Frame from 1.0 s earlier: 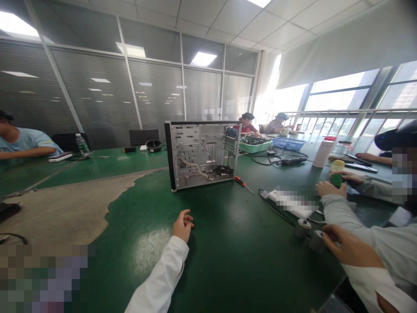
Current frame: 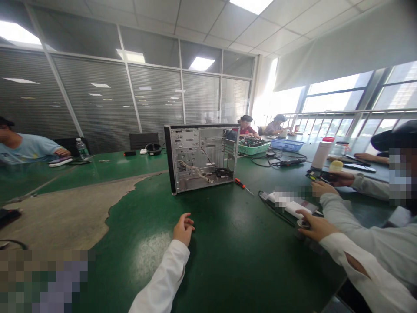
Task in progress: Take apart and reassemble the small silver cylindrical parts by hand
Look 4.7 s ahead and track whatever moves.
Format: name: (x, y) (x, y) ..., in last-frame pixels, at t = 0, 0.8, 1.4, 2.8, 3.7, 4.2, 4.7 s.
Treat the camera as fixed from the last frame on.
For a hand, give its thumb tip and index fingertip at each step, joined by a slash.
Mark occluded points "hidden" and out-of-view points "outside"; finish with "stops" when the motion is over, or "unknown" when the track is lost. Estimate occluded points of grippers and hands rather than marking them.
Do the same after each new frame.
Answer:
small silver cylindrical part: (304, 224) (191, 214) (190, 215) (191, 220) (192, 218) (193, 217) (194, 215)
left hand: (188, 229)/(191, 215) (190, 225)/(189, 213) (193, 222)/(189, 209) (190, 217)/(189, 214) (193, 221)/(191, 213) (194, 220)/(189, 212) (197, 225)/(193, 213)
right hand: (302, 227)/(297, 214) (191, 221)/(190, 199) (198, 227)/(190, 210) (193, 235)/(192, 212) (193, 228)/(195, 215) (195, 227)/(195, 214) (197, 215)/(192, 221)

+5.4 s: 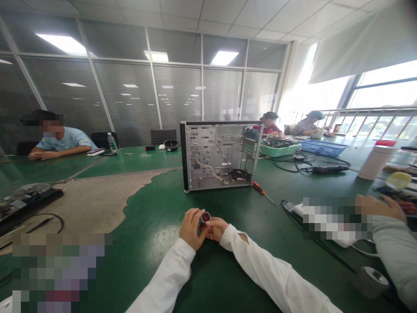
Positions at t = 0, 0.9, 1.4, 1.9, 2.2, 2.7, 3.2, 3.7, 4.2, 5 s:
small silver cylindrical part: (205, 218) (193, 213) (192, 213) (198, 214) (199, 214) (200, 214) (201, 216) stops
left hand: (205, 227)/(204, 212) (192, 214)/(188, 214) (188, 212)/(188, 221) (196, 216)/(195, 222) (199, 219)/(197, 221) (200, 220)/(197, 220) (201, 222)/(198, 219) (203, 227)/(200, 218) (202, 225)/(199, 216) (206, 227)/(199, 212)
right hand: (206, 224)/(203, 221) (208, 223)/(203, 213) (205, 229)/(202, 210) (199, 236)/(206, 205) (200, 231)/(205, 206) (202, 225)/(205, 205) (206, 218)/(207, 203) (208, 215)/(207, 205) (211, 216)/(205, 205) (205, 222)/(209, 207)

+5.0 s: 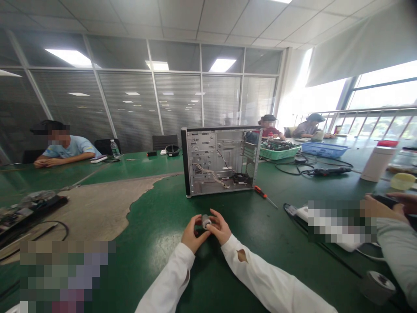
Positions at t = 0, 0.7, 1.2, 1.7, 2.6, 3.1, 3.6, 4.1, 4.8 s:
left hand: (209, 231)/(202, 217) (209, 235)/(200, 215) (205, 237)/(203, 216) (203, 235)/(205, 216) (206, 234)/(202, 214) (202, 232)/(200, 215) (206, 228)/(206, 223) (209, 231)/(207, 223) (195, 223)/(196, 220)
right hand: (208, 226)/(211, 211) (208, 233)/(209, 213) (206, 235)/(208, 213) (206, 232)/(210, 212) (205, 233)/(208, 212) (207, 239)/(202, 218) (206, 234)/(204, 221) (207, 235)/(205, 226) (222, 214)/(221, 212)

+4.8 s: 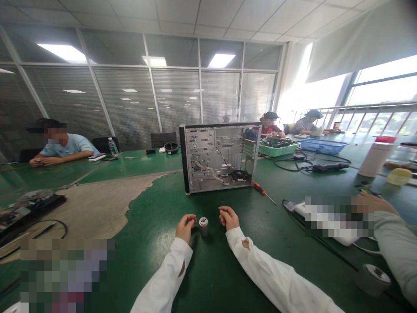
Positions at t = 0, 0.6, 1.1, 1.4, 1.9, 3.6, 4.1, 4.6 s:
left hand: (194, 220)/(195, 217) (201, 232)/(204, 220) (208, 232)/(207, 223) (208, 232)/(208, 223) (207, 232)/(207, 222) (202, 224)/(202, 217) (203, 224)/(203, 216) unknown
right hand: (221, 211)/(220, 209) (212, 217)/(211, 213) (208, 224)/(206, 220) (208, 225)/(205, 222) (209, 220)/(206, 218) outside/(404, 221) unknown

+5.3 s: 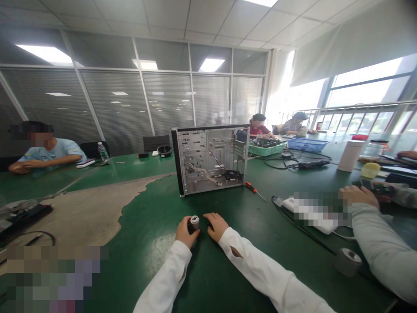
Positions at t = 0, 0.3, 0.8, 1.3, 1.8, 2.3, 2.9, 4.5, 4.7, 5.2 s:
small silver cylindrical part: (194, 223) (194, 223) (199, 225) (230, 229) (305, 233) (314, 239) (327, 249) stops
right hand: (211, 228)/(203, 217) (210, 227)/(203, 222) (203, 233)/(197, 217) (232, 235)/(227, 223) (304, 234)/(302, 227) (301, 238)/(295, 224) (208, 233)/(200, 230) (326, 241)/(330, 242) (327, 247)/(328, 240) (338, 262)/(346, 246)

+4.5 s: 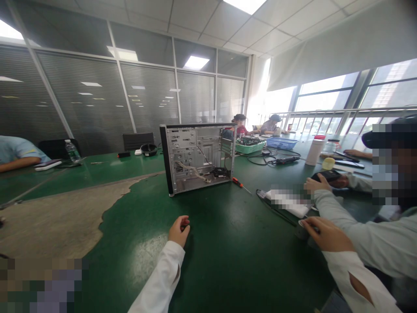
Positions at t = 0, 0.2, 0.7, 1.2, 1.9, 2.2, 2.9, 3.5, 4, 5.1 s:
small silver cylindrical part: hidden hidden (320, 238) (276, 234) (190, 221) (190, 220) (192, 220) (192, 219) (192, 222) (191, 223)
right hand: (303, 224)/(306, 225) (304, 229)/(304, 223) (312, 240)/(317, 226) (274, 238)/(271, 223) (190, 230)/(189, 209) (196, 232)/(192, 210) (197, 232)/(194, 207) (195, 234)/(190, 213) (195, 234)/(191, 212) (193, 240)/(190, 214)

